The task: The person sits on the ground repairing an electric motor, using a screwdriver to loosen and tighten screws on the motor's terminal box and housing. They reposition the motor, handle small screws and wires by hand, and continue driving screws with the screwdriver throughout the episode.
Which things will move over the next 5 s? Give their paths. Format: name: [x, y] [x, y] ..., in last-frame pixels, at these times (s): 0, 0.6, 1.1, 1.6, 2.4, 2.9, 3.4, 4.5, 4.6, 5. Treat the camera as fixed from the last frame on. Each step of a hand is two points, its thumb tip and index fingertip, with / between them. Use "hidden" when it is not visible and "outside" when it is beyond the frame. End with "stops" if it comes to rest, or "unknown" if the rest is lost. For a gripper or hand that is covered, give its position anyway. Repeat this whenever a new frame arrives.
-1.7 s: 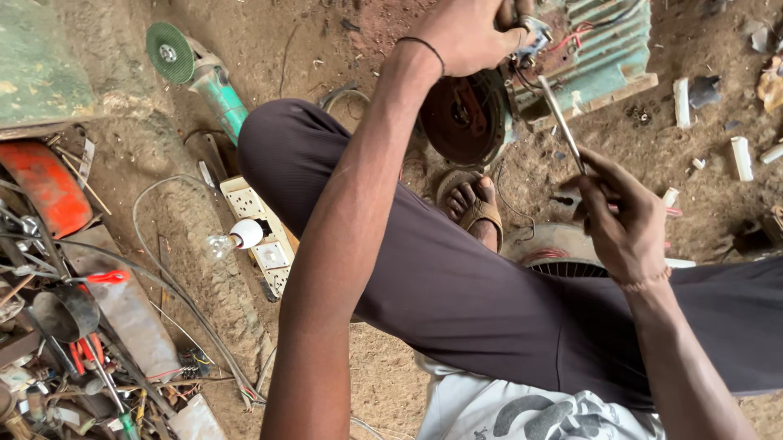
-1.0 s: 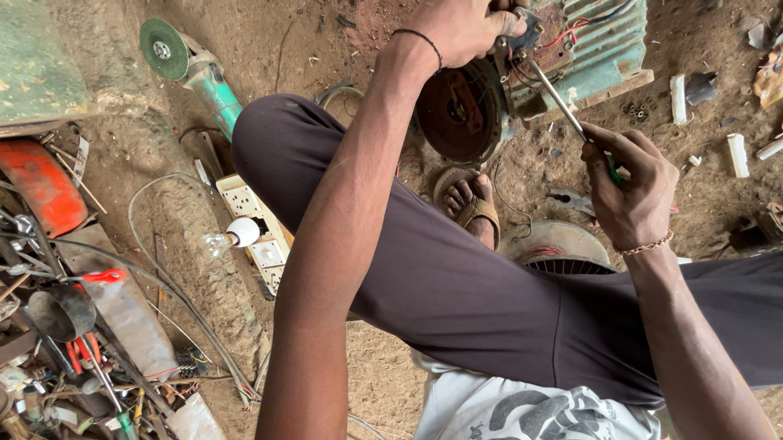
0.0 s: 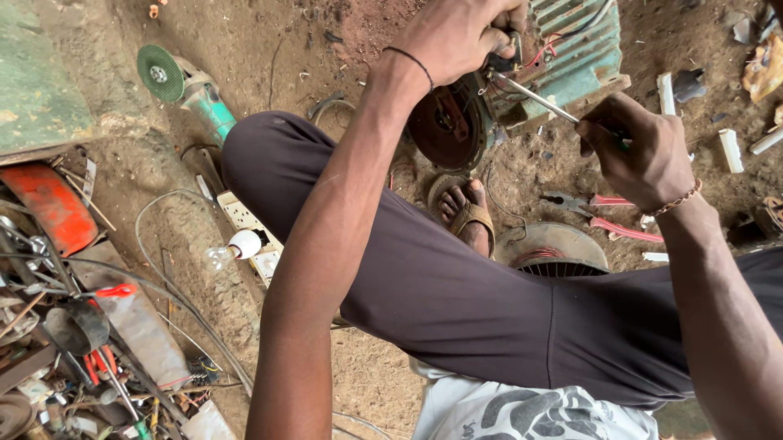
green-handled screwdriver: [565, 115] [561, 102] [512, 122] [482, 83] [535, 84] [552, 171] [545, 206] [569, 134] stops
left hand: [507, 36]/[513, 26] [516, 46]/[513, 25] [514, 42]/[502, 25] [514, 41]/[501, 26] [507, 35]/[497, 20] [498, 43]/[501, 26] [484, 38]/[480, 22] [517, 49]/[525, 39] stops
right hand: [585, 122]/[589, 133] [580, 113]/[588, 118] [530, 108]/[549, 93] [495, 91]/[508, 71] [528, 118]/[565, 86] [559, 218]/[570, 190] [564, 237]/[553, 215] [586, 162]/[590, 144] stops

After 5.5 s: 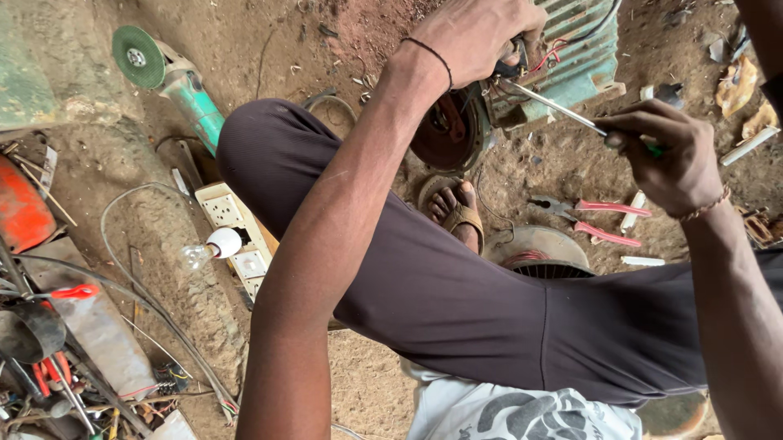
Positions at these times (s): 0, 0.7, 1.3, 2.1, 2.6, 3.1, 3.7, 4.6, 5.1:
green-handled screwdriver: [584, 121] [524, 130] [603, 128] [535, 6] [544, 10] [535, 10] [540, 20] [539, 20] [545, 17]
left hand: [506, 46]/[526, 40] [516, 39]/[512, 30] [519, 52]/[505, 27] [507, 87]/[478, 62] [504, 77]/[481, 80] [493, 73]/[483, 82] [497, 83]/[481, 87] [497, 79]/[484, 82] [500, 74]/[487, 75]
right hand: [611, 130]/[603, 126] [553, 144]/[557, 151] [614, 152]/[616, 147] [520, 52]/[527, 29] [516, 54]/[529, 29] [509, 62]/[533, 41] [507, 65]/[540, 41] [512, 71]/[540, 51] [507, 64]/[541, 50]

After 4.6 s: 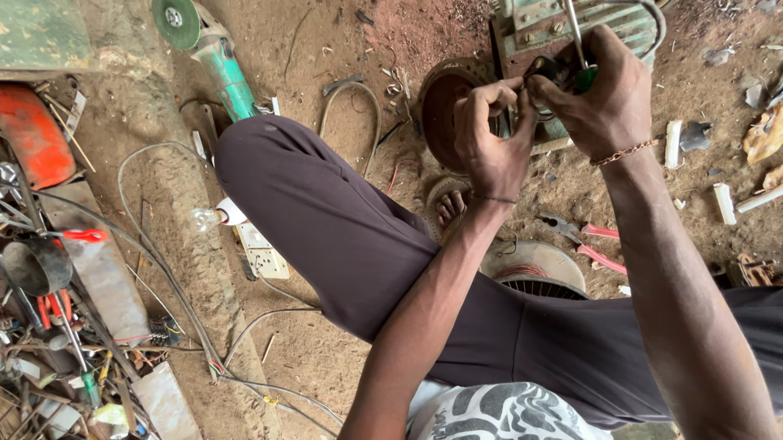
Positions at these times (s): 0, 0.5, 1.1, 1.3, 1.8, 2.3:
green-handled screwdriver: [576, 39] [583, 37] [575, 136] [588, 139] [591, 131] [593, 130]
right hand: [540, 86]/[572, 70] [536, 78]/[573, 69] [591, 163]/[589, 141] [608, 165]/[602, 143] [613, 152]/[607, 135] [614, 149]/[607, 131]

